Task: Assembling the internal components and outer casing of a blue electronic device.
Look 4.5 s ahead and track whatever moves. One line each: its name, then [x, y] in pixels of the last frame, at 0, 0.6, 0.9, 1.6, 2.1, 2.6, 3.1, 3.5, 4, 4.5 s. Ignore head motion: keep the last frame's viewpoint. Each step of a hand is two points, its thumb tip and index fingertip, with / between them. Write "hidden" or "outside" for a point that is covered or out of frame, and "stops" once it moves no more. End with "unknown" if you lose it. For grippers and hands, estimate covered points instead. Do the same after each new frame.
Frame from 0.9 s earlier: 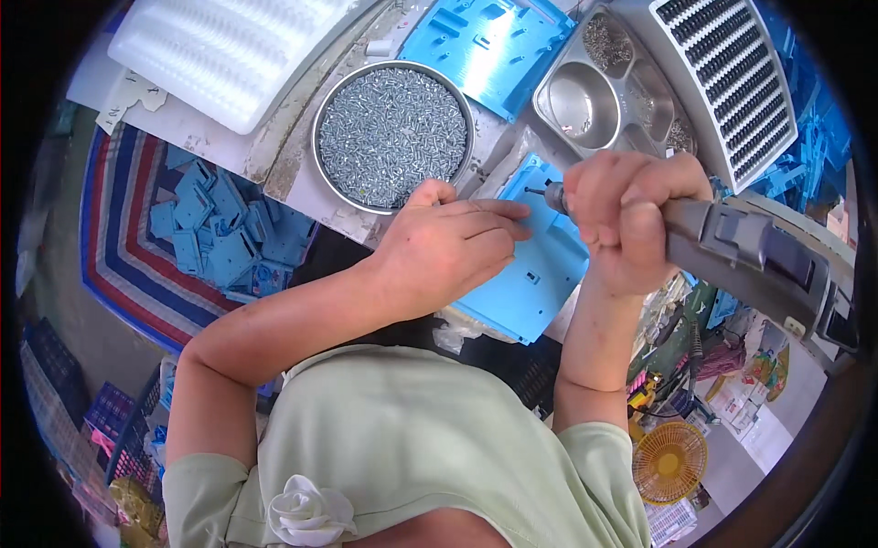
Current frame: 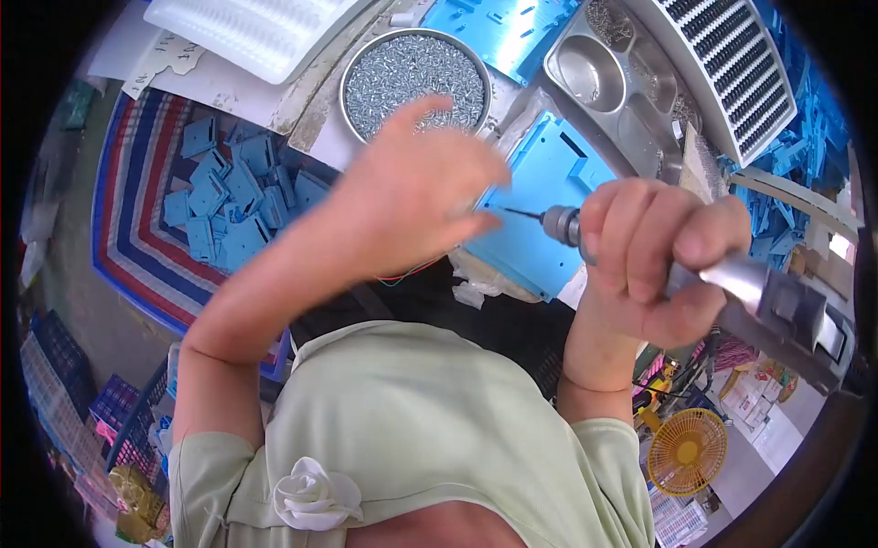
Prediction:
grey electric screwdriver: [720, 281] [677, 234] [667, 218] [663, 282] [642, 348] [606, 368] [750, 334] [721, 348] hidden [814, 354]
blue plastic device casing: [539, 205] [539, 205] [539, 205] [539, 205] [539, 205] [539, 205] [560, 217] [561, 217] [355, 198] hidden
left hand: [472, 186]/[482, 165] [445, 137]/[440, 128] [472, 212]/[477, 201] [456, 219]/[457, 212] [453, 238]/[474, 216] [437, 172]/[491, 154] [523, 219]/[553, 212] [525, 219]/[558, 210] [306, 191]/[277, 163] [192, 174]/[172, 173]
right hand: [709, 310]/[686, 230] [571, 219]/[594, 175] [573, 196]/[578, 162] [595, 255]/[597, 207] [593, 351]/[604, 272] [470, 314]/[521, 287] [703, 275]/[713, 260] [667, 307]/[669, 291] [762, 387]/[760, 362] [739, 248]/[740, 229]

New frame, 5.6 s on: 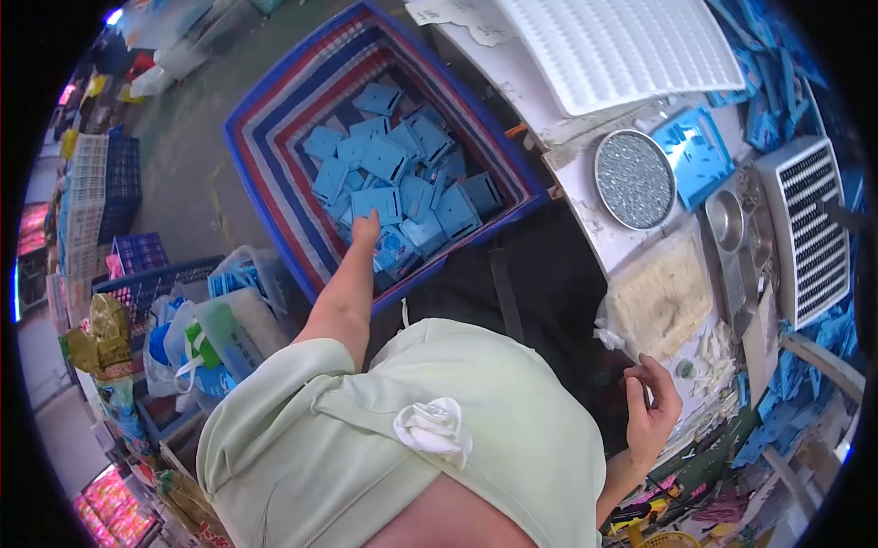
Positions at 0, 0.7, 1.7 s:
blue device casing with picture sticker: hidden [421, 204] [605, 2]
left hand: [379, 208]/[364, 214] [433, 218]/[432, 196] outside
right hand: [631, 383]/[643, 360] [650, 371]/[666, 348] [601, 430]/[613, 415]

